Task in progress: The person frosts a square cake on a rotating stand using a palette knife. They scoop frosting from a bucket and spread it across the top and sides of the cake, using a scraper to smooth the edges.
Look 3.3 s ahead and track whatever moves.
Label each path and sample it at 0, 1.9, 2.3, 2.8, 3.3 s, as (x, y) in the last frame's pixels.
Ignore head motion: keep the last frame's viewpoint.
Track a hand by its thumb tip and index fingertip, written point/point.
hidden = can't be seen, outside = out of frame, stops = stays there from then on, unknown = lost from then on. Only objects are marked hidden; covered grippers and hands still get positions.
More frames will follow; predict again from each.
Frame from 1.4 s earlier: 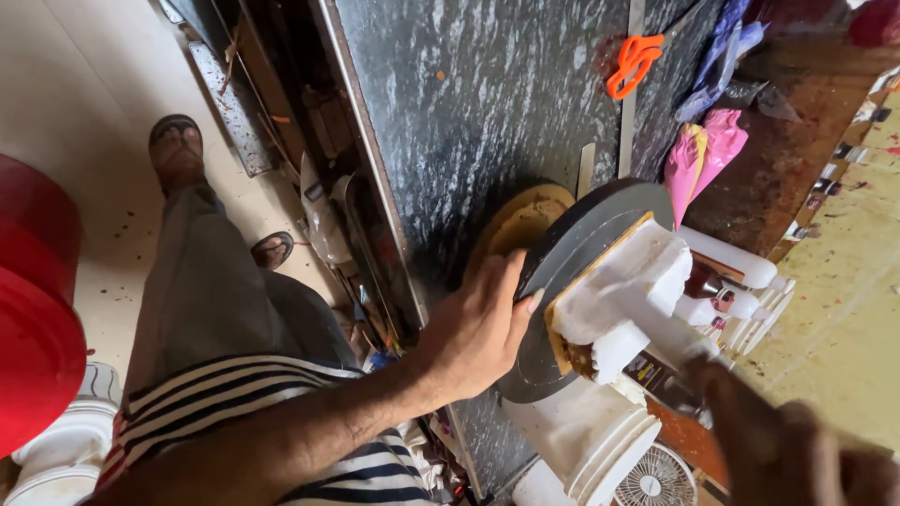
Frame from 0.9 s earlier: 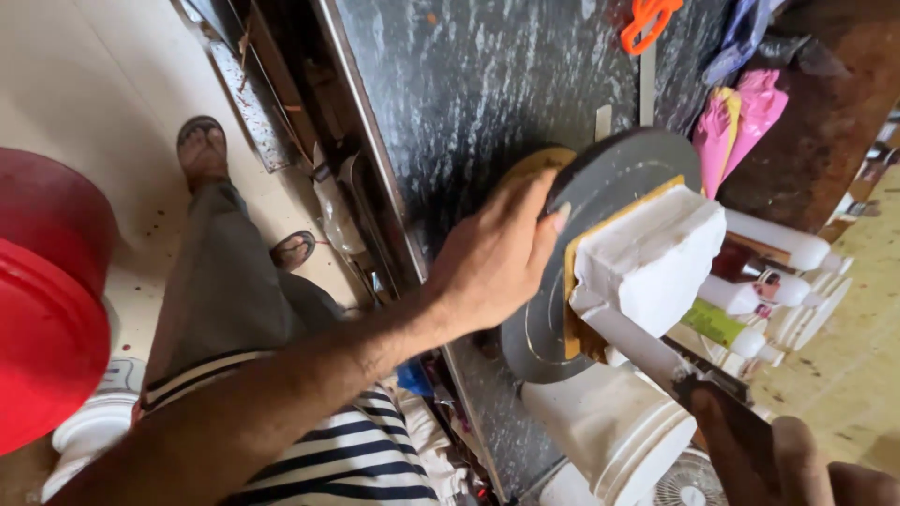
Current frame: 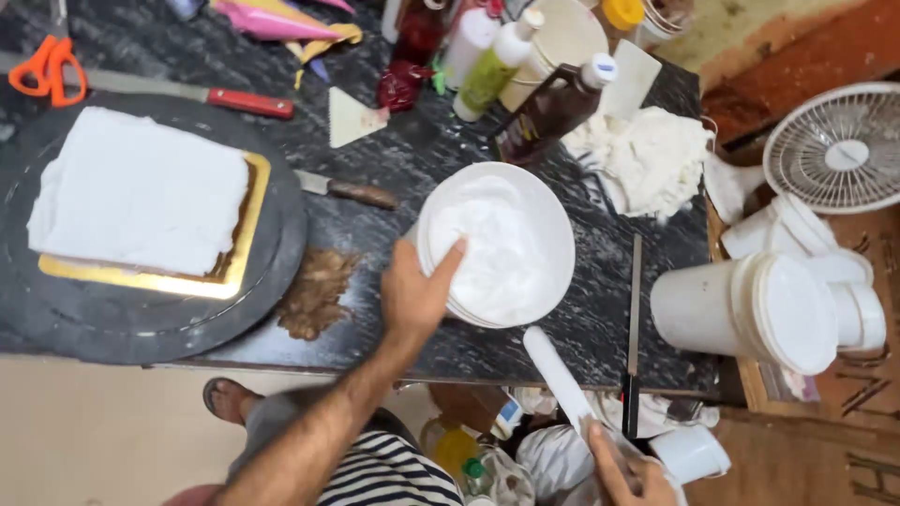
black round cake turntable: (141, 232) (108, 213) (114, 196) (129, 171) (133, 174)
square white frosted cake on gold board: (143, 197) (133, 187) (131, 181) (143, 157) (144, 159)
blue-handled palette knife: (577, 408) hidden (174, 113) (171, 143) (261, 144)
open white frosting bucket: (492, 246) (470, 198) stops
left hand: (461, 253)/(432, 255) (141, 304)/(151, 290) (112, 267)/(125, 267) (122, 257)/(123, 253) (114, 252)/(100, 240)

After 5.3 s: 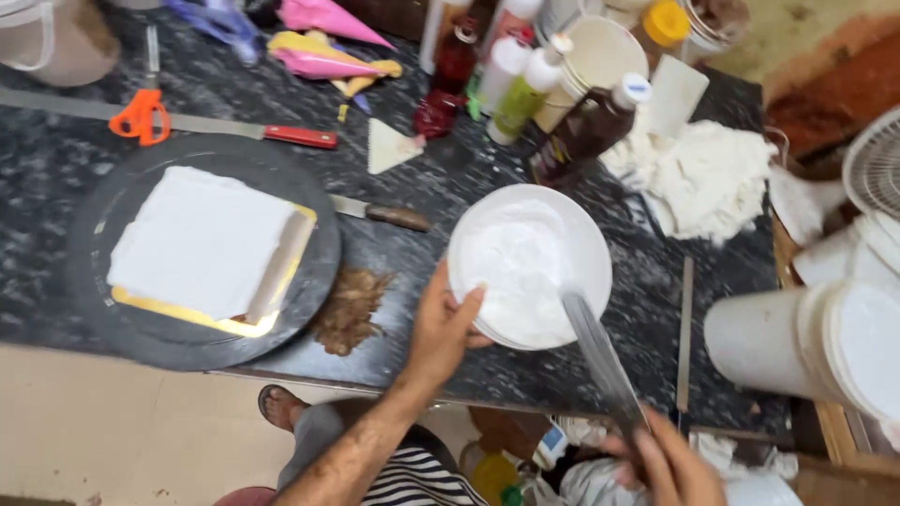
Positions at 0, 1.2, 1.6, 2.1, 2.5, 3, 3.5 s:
black round cake turntable: (205, 253) (205, 253) (205, 253) (205, 253) (205, 253) (167, 218) (163, 213)
square white frosted cake on gold board: (207, 246) (207, 246) (207, 246) (207, 246) (207, 246) (162, 215) (158, 212)
blue-handled palette knife: hidden (562, 424) (552, 421) (543, 440) (448, 354) (239, 167) (211, 184)
open white frosting bucket: (527, 267) (518, 317) (519, 314) (508, 282) (534, 199) stops
left hand: (480, 290)/(462, 250) (519, 377)/(533, 311) (514, 371)/(527, 304) (467, 298)/(452, 245) (323, 321)/(325, 297) (167, 296)/(174, 288) (164, 282)/(153, 271)

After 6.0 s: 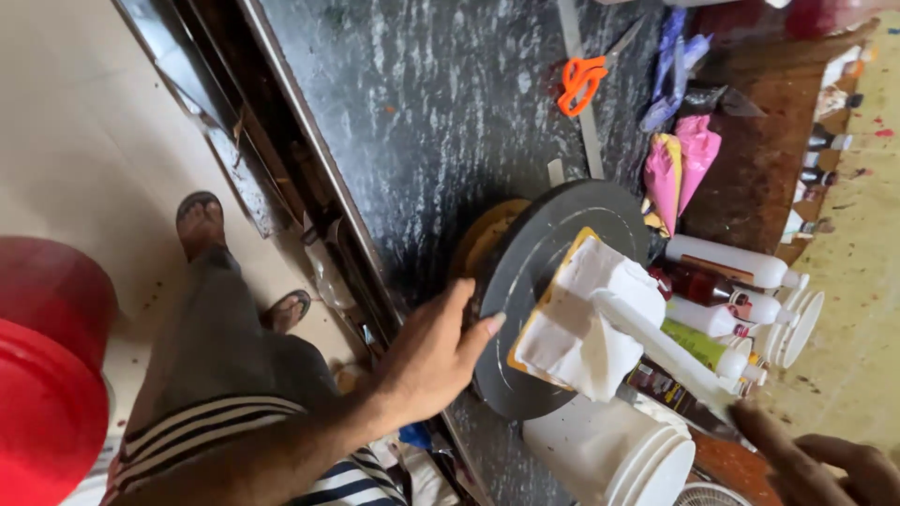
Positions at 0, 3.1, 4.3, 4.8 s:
black round cake turntable: (560, 295) (546, 406) stops
square white frosted cake on gold board: (598, 320) (579, 427) stops
blue-handled palette knife: (682, 368) hidden outside outside
long black-handled palette knife: outside outside outside (308, 251)
open white frosting bucket: (613, 453) outside outside outside
crumpled brown rag: (543, 497) (543, 497) (403, 458) outside
left hand: (496, 315)/(479, 291) outside (403, 452)/(407, 425) outside/(341, 431)

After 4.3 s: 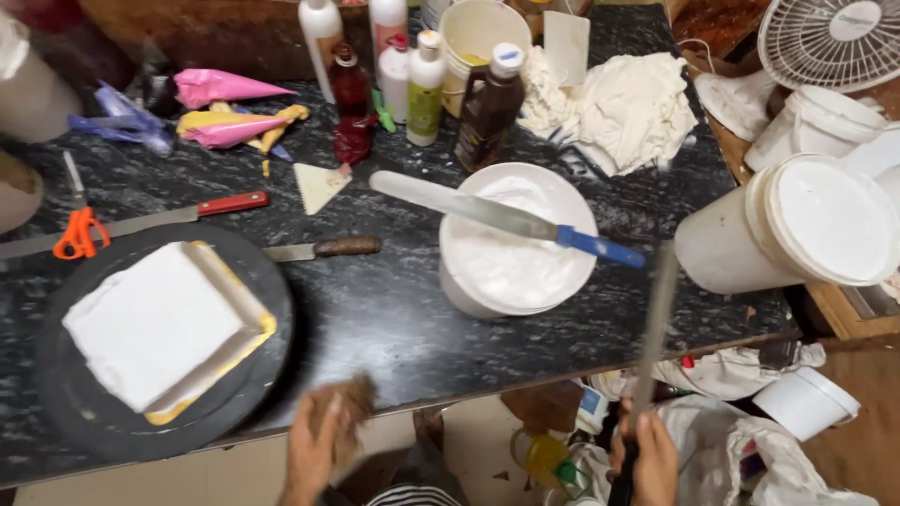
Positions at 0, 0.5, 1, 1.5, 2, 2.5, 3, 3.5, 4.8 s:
black round cake turntable: (166, 342) (166, 342) (166, 342) (166, 342) (166, 342) (166, 342) (167, 353) (164, 360) (154, 373)
square white frosted cake on gold board: (165, 327) (165, 327) (165, 327) (165, 327) (165, 327) (165, 327) (162, 337) (158, 344) (135, 356)
long black-handled palette knife: (650, 365) (93, 485) outside outside outside (321, 381) (345, 377) (322, 362) (263, 355)
crumpled brown rag: (345, 403) outside outside outside outside outside outside stops
left hand: (335, 405)/(327, 392) outside outside outside outside outside (114, 433)/(110, 413) (131, 446)/(123, 436) (192, 498)/(181, 463)
right hand: (645, 419)/(632, 412) (268, 505)/outside outside outside outside (335, 482)/(335, 417) (370, 452)/(361, 418) (360, 434)/(366, 387) (321, 430)/(313, 386)

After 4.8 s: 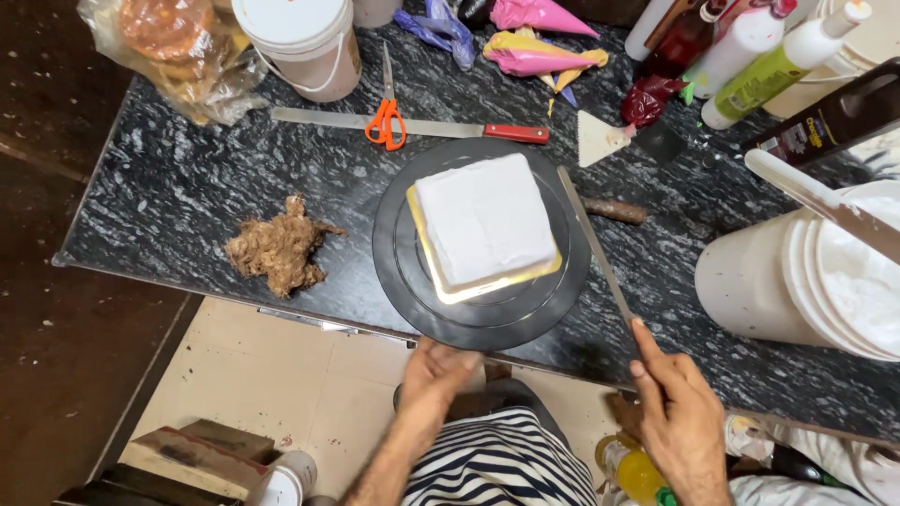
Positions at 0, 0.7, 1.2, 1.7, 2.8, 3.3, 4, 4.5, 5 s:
black round cake turntable: (481, 245) (488, 242) (487, 241) (489, 240) (487, 240) (495, 236) (486, 225) stops
square white frosted cake on gold board: (484, 225) (486, 222) (480, 234) (482, 236) (482, 241) (499, 238) (500, 227) stops
long black-handled palette knife: (607, 274) (503, 298) (607, 298) (525, 306) (570, 286) (605, 293) (788, 282) outside (786, 440)
left hand: (477, 363)/(461, 328) (461, 366)/(449, 319) (433, 364)/(427, 312) (445, 367)/(440, 316) (486, 389)/(485, 347) (434, 315)/(426, 295) (431, 311)/(420, 290) (433, 314)/(429, 287) (444, 319)/(420, 296)
right hand: (636, 367)/(640, 323) (552, 382)/(542, 330) (640, 386)/(638, 343) (570, 403)/(562, 350) (608, 367)/(599, 327) (636, 382)/(632, 333) (758, 373)/(793, 333) (830, 467)/(876, 437) outside/(769, 505)

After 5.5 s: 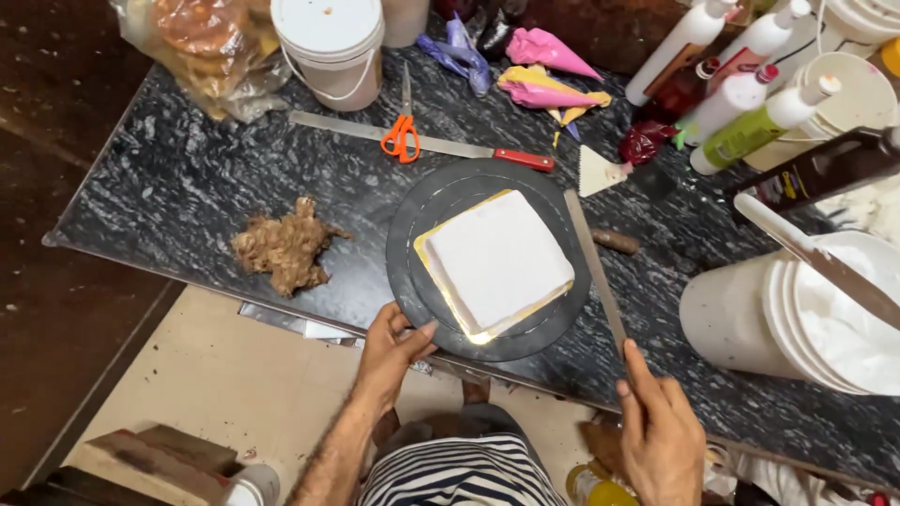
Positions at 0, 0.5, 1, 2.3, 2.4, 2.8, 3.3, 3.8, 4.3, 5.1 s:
black round cake turntable: (488, 261) (487, 264) (492, 267) (496, 270) (495, 270) (499, 269) (497, 267) (500, 265) (502, 258) (498, 243)
square white frosted cake on gold board: (498, 263) (501, 250) (500, 248) (499, 253) (499, 252) (503, 249) (500, 249) (504, 245) (507, 243) (507, 224)
long black-handled palette knife: (605, 295) (625, 286) (593, 269) (577, 281) (563, 281) (492, 328) (577, 306) (496, 350) (888, 411) (555, 292)
left hand: (431, 326)/(420, 302) (413, 319)/(408, 307) (414, 304)/(406, 280) (419, 311)/(408, 283) (418, 311)/(410, 284) (420, 311)/(411, 284) (420, 309)/(413, 281) (423, 310)/(412, 281) (433, 301)/(429, 278) (442, 296)/(432, 269)
right hand: (625, 384)/(633, 341) (637, 373)/(648, 333) (618, 353)/(621, 314) (610, 364)/(608, 322) (600, 366)/(595, 321) (557, 398)/(541, 349) (610, 398)/(608, 352) (558, 429)/(541, 379) (828, 496)/(877, 466) (594, 393)/(589, 345)

